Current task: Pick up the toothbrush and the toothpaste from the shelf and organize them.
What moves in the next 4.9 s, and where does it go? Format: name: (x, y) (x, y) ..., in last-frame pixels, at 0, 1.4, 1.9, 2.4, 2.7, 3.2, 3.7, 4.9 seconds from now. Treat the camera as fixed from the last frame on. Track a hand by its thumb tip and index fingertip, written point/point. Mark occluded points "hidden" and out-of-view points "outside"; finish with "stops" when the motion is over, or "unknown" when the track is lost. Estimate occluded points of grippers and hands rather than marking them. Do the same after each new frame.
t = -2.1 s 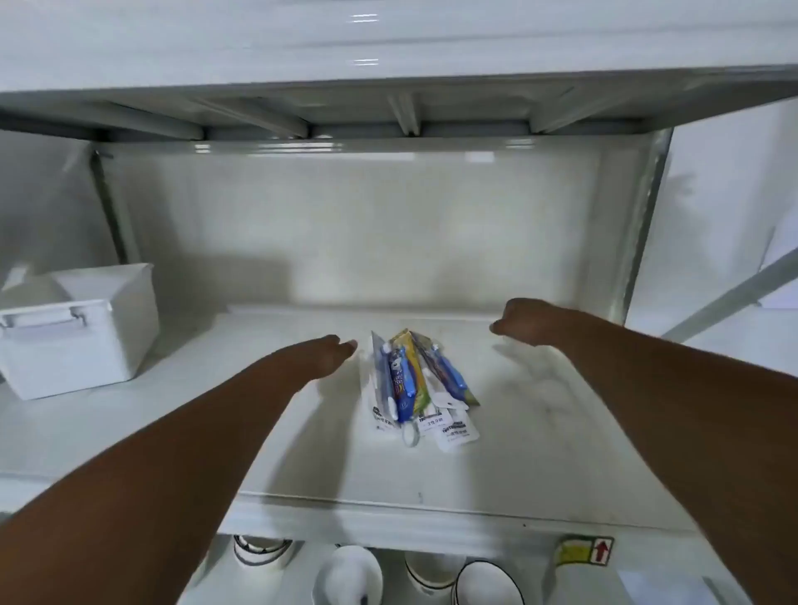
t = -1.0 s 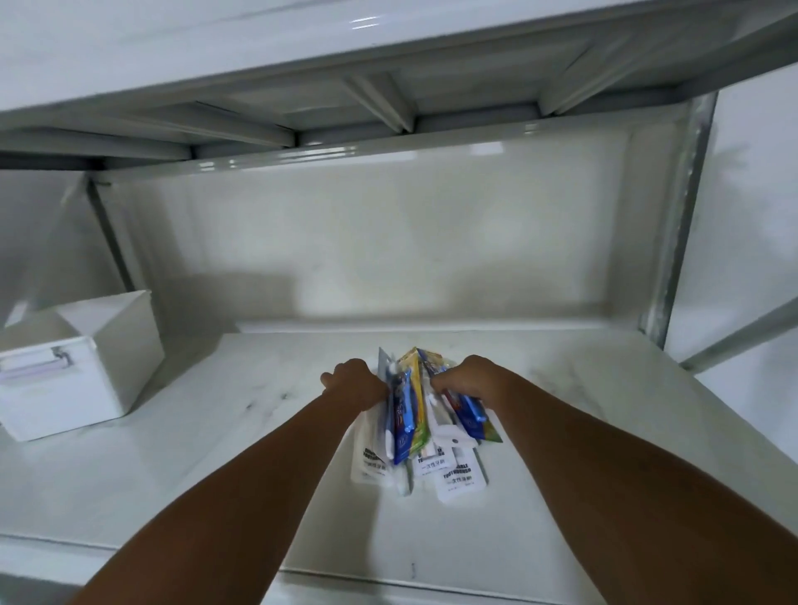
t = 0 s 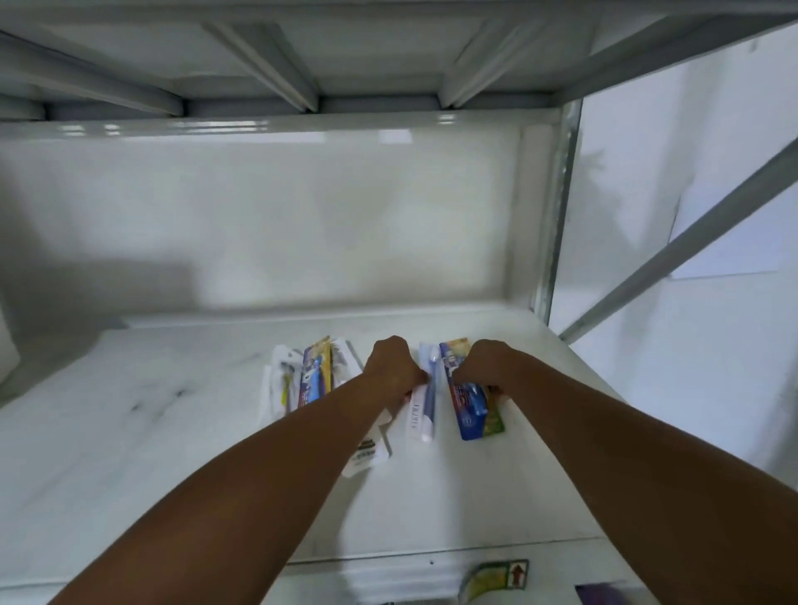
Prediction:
blue and yellow toothbrush pack: (317, 373) (381, 336) (458, 380) (441, 352) stops
white disposable toothbrush packet: (282, 382) (269, 384) (403, 343) (555, 377) (575, 402) (535, 369) stops
white disposable toothbrush packet: hidden (282, 425) (282, 425) (282, 425) (282, 425) (282, 425) (269, 416) (552, 413)
white disposable toothbrush packet: (348, 365) (348, 365) (348, 365) (348, 365) (348, 365) (348, 365) (336, 384) (607, 394)
left hand: (427, 375)/(413, 377) (278, 365)/(260, 377) (406, 323)/(391, 330) (548, 357)/(529, 358) (492, 349)/(481, 350) (273, 367)/(244, 383) (282, 391)/(266, 387) (545, 378)/(518, 363)
right hand: (458, 371)/(471, 371) (376, 328)/(390, 332) (455, 362)/(480, 376) (562, 369)/(558, 367) (558, 381)/(577, 375) (336, 369)/(367, 373) (345, 376)/(362, 370) (598, 382)/(605, 377)

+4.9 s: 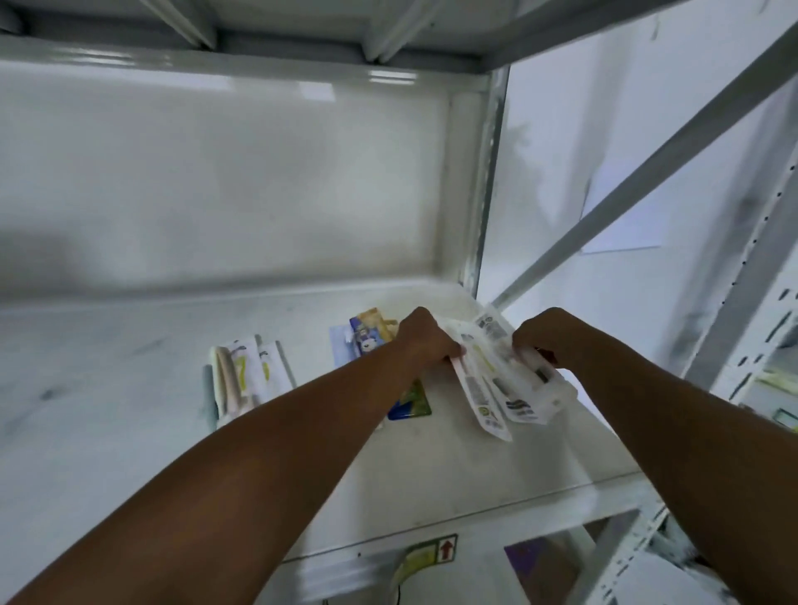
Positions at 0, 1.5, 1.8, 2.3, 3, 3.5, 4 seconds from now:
white disposable toothbrush packet: (476, 385) (443, 357) (443, 357) (443, 357) (443, 357) (443, 357) hidden
white disposable toothbrush packet: (271, 371) (289, 403) (288, 407) (306, 377) (525, 362) (529, 385) hidden
white disposable toothbrush packet: (246, 371) (246, 371) (246, 371) (249, 376) (452, 366) (474, 391) hidden
left hand: (470, 350)/(445, 337) (246, 364)/(232, 344) (258, 360)/(236, 339) (265, 326)/(245, 338) (463, 324)/(432, 322) (470, 339)/(438, 329) (248, 328)/(226, 342)
right hand: (518, 351)/(524, 346) (262, 372)/(277, 367) (254, 379)/(278, 366) (264, 356)/(282, 347) (481, 336)/(497, 339) (488, 338)/(519, 339) (333, 314)/(350, 323)

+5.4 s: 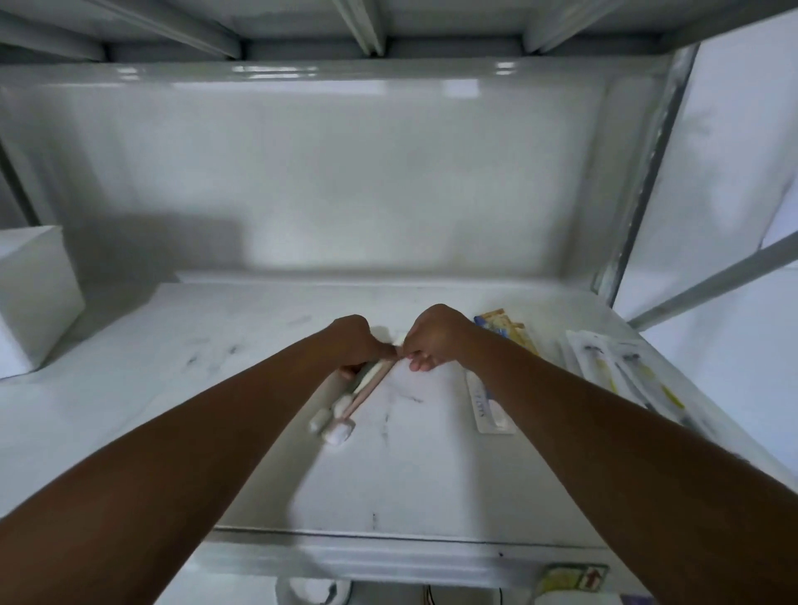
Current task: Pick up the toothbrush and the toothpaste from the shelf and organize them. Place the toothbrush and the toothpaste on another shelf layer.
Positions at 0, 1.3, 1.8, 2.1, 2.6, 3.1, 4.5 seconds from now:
blue and yellow toothbrush pack: (539, 393) (539, 393) (525, 397) (524, 396) (524, 398) (524, 389) (611, 421)
blue and yellow toothbrush pack: (501, 331) (513, 367) (513, 369) (515, 374) (507, 372) (503, 360) (702, 446)
pale blue toothbrush pack: (485, 397) (499, 386) (499, 384) (497, 383) (491, 378) (491, 366) (544, 392)
teal toothbrush: (343, 397) (392, 352) (392, 352) (392, 352) (392, 352) (392, 352) hidden
cream toothbrush: (365, 380) (399, 343) stops
pink toothbrush: (369, 389) hidden hidden (409, 348) stops
left hand: (398, 355)/(364, 359) (471, 340)/(458, 344) (481, 340)/(478, 339) (503, 348)/(477, 349) (496, 351)/(471, 347) (488, 345)/(485, 337) (622, 402)/(616, 392)
right hand: (404, 352)/(409, 356) (504, 338)/(518, 342) (492, 357)/(509, 351) (490, 344)/(503, 344) (497, 350)/(509, 351) (494, 338)/(503, 344) (701, 408)/(688, 413)

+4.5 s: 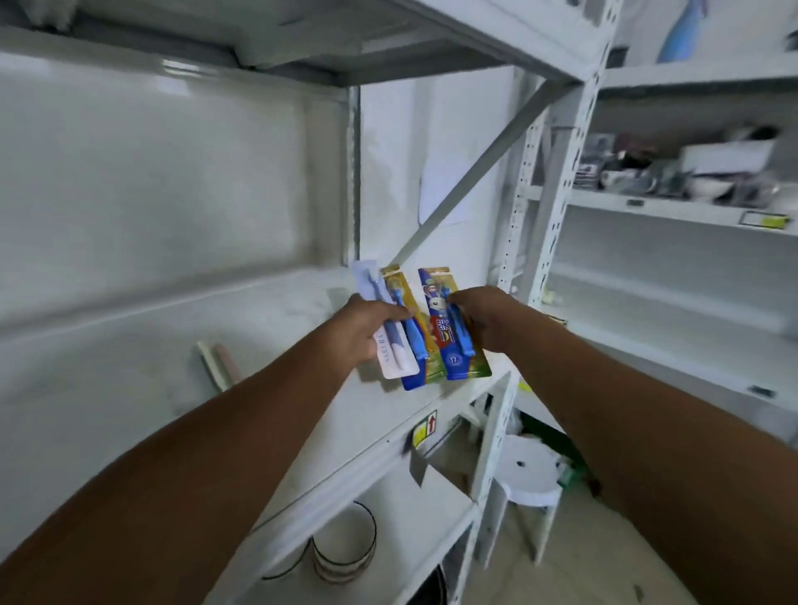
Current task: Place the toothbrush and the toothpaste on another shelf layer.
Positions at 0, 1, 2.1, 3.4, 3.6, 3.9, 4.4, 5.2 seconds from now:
blue and yellow toothbrush pack: (413, 331) (681, 453) (725, 359) (709, 353) (717, 356) stops
blue and yellow toothbrush pack: (453, 324) (771, 473) (777, 369) (742, 352) (742, 357) (738, 354) (740, 345) (739, 356)
pale blue toothbrush pack: (384, 321) (664, 428) (716, 339) (703, 341) (707, 341) (705, 339) (705, 334) (702, 345)
left hand: (413, 318)/(408, 313) (705, 440)/(676, 405) (738, 348)/(730, 340) (722, 345)/(707, 347) (731, 344)/(704, 346) (714, 344)/(703, 341) (702, 334)/(701, 335) (701, 340)/(697, 342)
right hand: (446, 305)/(441, 310) (772, 443)/(765, 457) (774, 338)/(766, 358) (739, 342)/(744, 346) (742, 349)/(748, 354) (738, 348)/(751, 349) (717, 344)/(730, 352) (741, 351)/(754, 356)

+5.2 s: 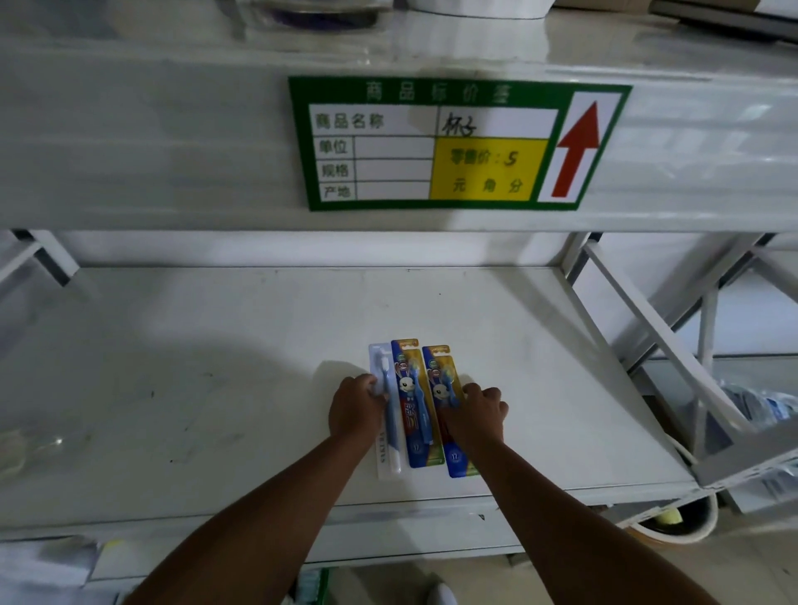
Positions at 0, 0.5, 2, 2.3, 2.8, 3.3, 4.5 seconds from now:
left hand: (384, 390)/(378, 392) (375, 377)/(375, 382) (356, 300)/(333, 275) (350, 292)/(325, 268) (179, 362)/(128, 349) unknown
right hand: (448, 399)/(465, 388) (453, 392)/(457, 372) (463, 290)/(485, 270) (446, 285)/(469, 265) (320, 301)/(332, 273) outside unknown

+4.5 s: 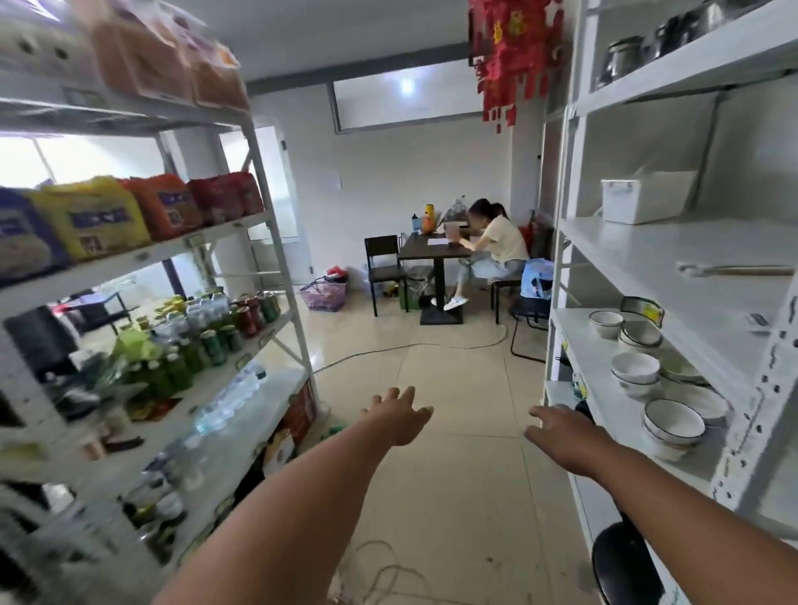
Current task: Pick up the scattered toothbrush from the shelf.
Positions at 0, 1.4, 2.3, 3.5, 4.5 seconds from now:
pink toothbrush: hidden hidden hidden (714, 247) (736, 267)
left hand: (430, 408)/(409, 386) (452, 303)/(445, 298) (476, 254)/(471, 253) (681, 237)/(690, 244) (710, 261)/(699, 257)
right hand: (525, 425)/(529, 407) (491, 297)/(495, 297) (491, 247)/(496, 247) (703, 247)/(725, 254) (721, 270)/(726, 273)

